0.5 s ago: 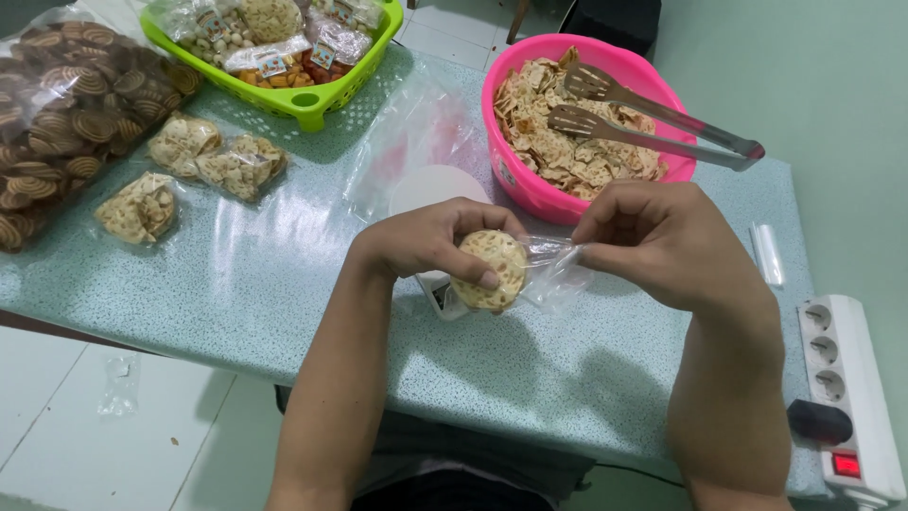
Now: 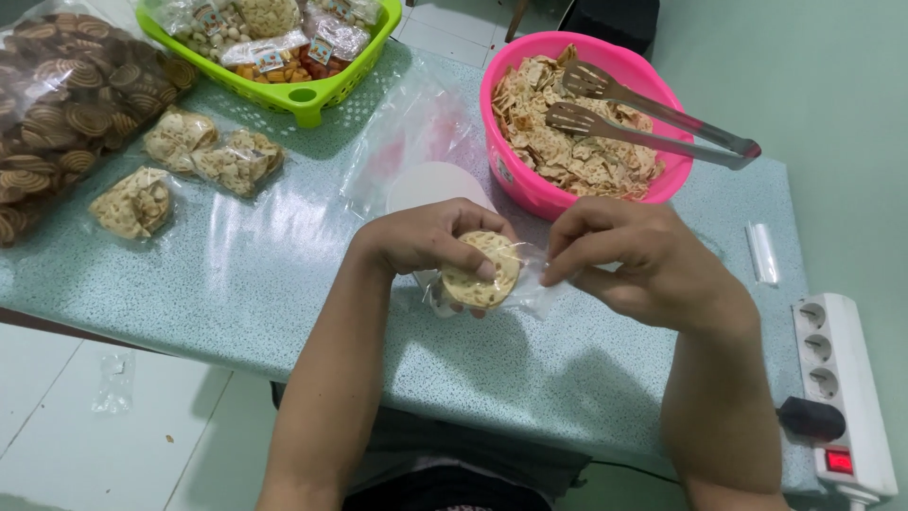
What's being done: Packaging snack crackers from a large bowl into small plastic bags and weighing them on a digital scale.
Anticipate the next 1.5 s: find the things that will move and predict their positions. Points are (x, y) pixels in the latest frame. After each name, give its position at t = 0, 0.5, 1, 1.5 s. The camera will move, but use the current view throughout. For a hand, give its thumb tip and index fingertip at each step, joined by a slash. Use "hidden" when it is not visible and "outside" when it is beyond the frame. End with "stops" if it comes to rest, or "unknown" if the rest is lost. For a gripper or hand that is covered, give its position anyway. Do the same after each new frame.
small clear plastic bag of round crackers: (492, 270) (477, 249) (512, 249) (503, 251)
left hand: (491, 278)/(514, 266) (472, 263)/(499, 242) (510, 271)/(536, 232) (511, 257)/(520, 247)
right hand: (555, 272)/(542, 274) (582, 251)/(590, 211) (562, 229)/(551, 218) (565, 241)/(552, 215)

